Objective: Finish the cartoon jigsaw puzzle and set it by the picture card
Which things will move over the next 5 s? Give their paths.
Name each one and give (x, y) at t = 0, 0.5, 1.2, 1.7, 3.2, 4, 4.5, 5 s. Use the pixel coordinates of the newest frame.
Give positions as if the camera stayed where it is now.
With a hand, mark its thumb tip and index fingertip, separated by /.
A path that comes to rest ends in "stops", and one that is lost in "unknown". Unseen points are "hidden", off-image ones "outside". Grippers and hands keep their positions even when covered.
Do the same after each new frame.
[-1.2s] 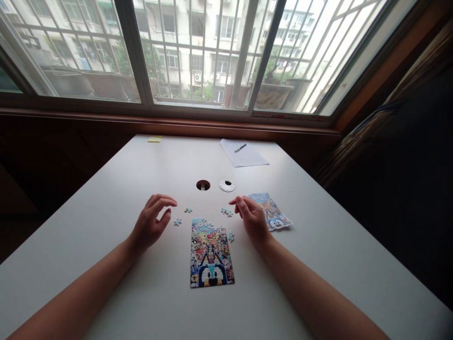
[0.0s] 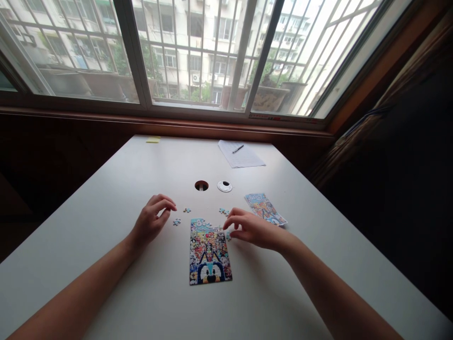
small jigsaw piece: (229, 236) (229, 237) (216, 221) (208, 221) (215, 218) (216, 220) (218, 219) (220, 222)
left hand: (169, 209)/(175, 212) (178, 225)/(187, 229) (190, 239)/(205, 233) (189, 239)/(204, 231) (180, 221)/(193, 215) (177, 219)/(181, 219) (179, 221)/(179, 220) (181, 216)/(181, 212)
right hand: (233, 235)/(224, 233) (235, 237)/(231, 236) (219, 219)/(218, 218) (212, 218)/(207, 218) (218, 216)/(217, 215) (220, 217)/(218, 216) (224, 217)/(221, 217) (219, 212)/(217, 214)

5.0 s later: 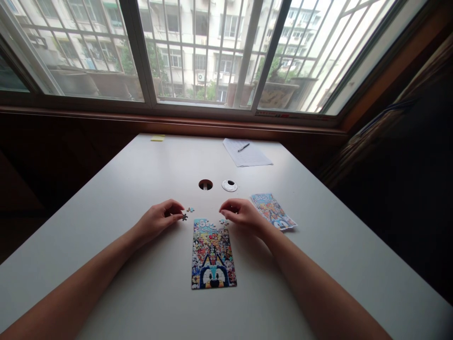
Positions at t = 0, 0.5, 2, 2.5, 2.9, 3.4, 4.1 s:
small jigsaw piece: (184, 217) (196, 221) (212, 220) stops
left hand: (183, 216)/(184, 212) (193, 219)/(192, 213) (191, 225)/(199, 224) (182, 223)/(189, 230) (184, 223)/(193, 229) (192, 235)/(206, 232) (192, 235)/(207, 232)
right hand: (223, 212)/(221, 214) (199, 228)/(196, 220) (215, 222)/(212, 220) (216, 219)/(215, 217) (217, 216)/(213, 214) (218, 220)/(215, 218) (217, 218)/(215, 219)

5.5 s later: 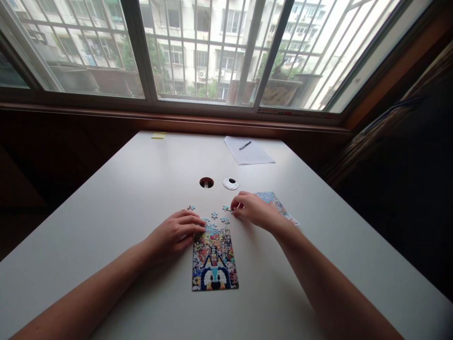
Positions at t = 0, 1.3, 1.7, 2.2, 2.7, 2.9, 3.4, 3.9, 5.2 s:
small jigsaw piece: (233, 210) (211, 221) (211, 223) (211, 224) (210, 224) (210, 224) (210, 226) (209, 225) hidden
left hand: (195, 234)/(208, 232) (196, 235)/(209, 233) (196, 236)/(209, 233) (196, 236)/(209, 233) (195, 236)/(208, 235) (195, 236)/(207, 235) (194, 235)/(206, 237) (189, 232)/(201, 237) (194, 243)/(202, 246)
right hand: (236, 213)/(232, 212) (214, 219)/(213, 219) (214, 220)/(213, 219) (223, 198)/(225, 209) (227, 196)/(228, 210) (227, 194)/(228, 210) (231, 191)/(229, 209) (231, 191)/(228, 209) (227, 224)/(224, 225)

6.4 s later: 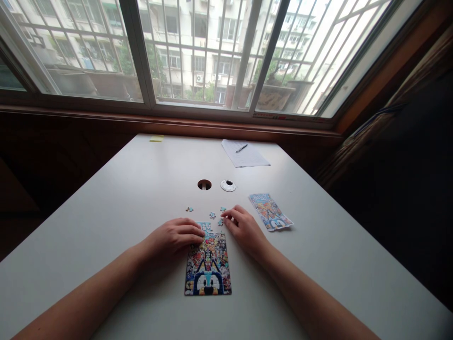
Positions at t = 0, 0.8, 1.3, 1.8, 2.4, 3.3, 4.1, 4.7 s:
small jigsaw piece: (212, 215) (214, 217) (217, 221) (218, 222) (215, 224) (214, 228) stops
right hand: (226, 218)/(221, 218) (218, 221)/(212, 217) (221, 224)/(217, 220) (220, 225)/(217, 221) (221, 226)/(216, 224) (216, 224)/(212, 225) (218, 223)/(216, 227) (218, 228)/(218, 230)

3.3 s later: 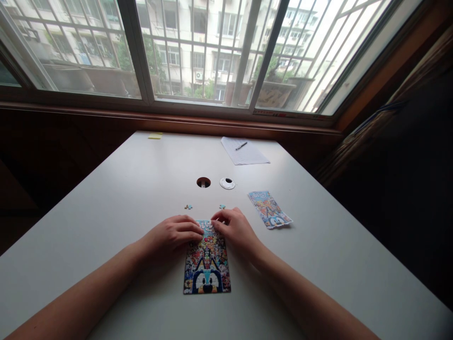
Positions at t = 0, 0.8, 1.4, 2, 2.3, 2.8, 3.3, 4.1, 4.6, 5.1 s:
right hand: (215, 222)/(211, 222) (216, 221)/(215, 225) (217, 225)/(216, 227) (217, 224)/(215, 225) (217, 224)/(215, 225) (232, 214)/(230, 217) (229, 226)/(226, 224) (228, 225)/(225, 224) (224, 224)/(221, 224) (223, 223)/(217, 224)

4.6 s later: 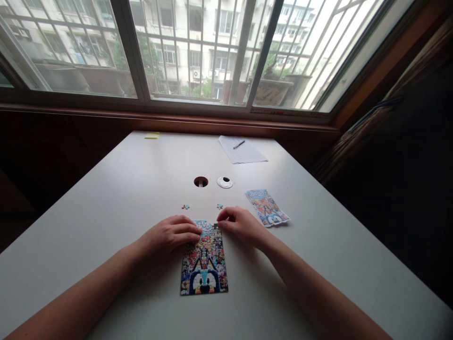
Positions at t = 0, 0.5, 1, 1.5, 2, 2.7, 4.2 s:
right hand: (221, 224)/(218, 223) (220, 223)/(214, 224) (220, 221)/(217, 219) (219, 218)/(215, 214) (217, 223)/(214, 220) (215, 221)/(210, 222) (218, 229)/(209, 227)

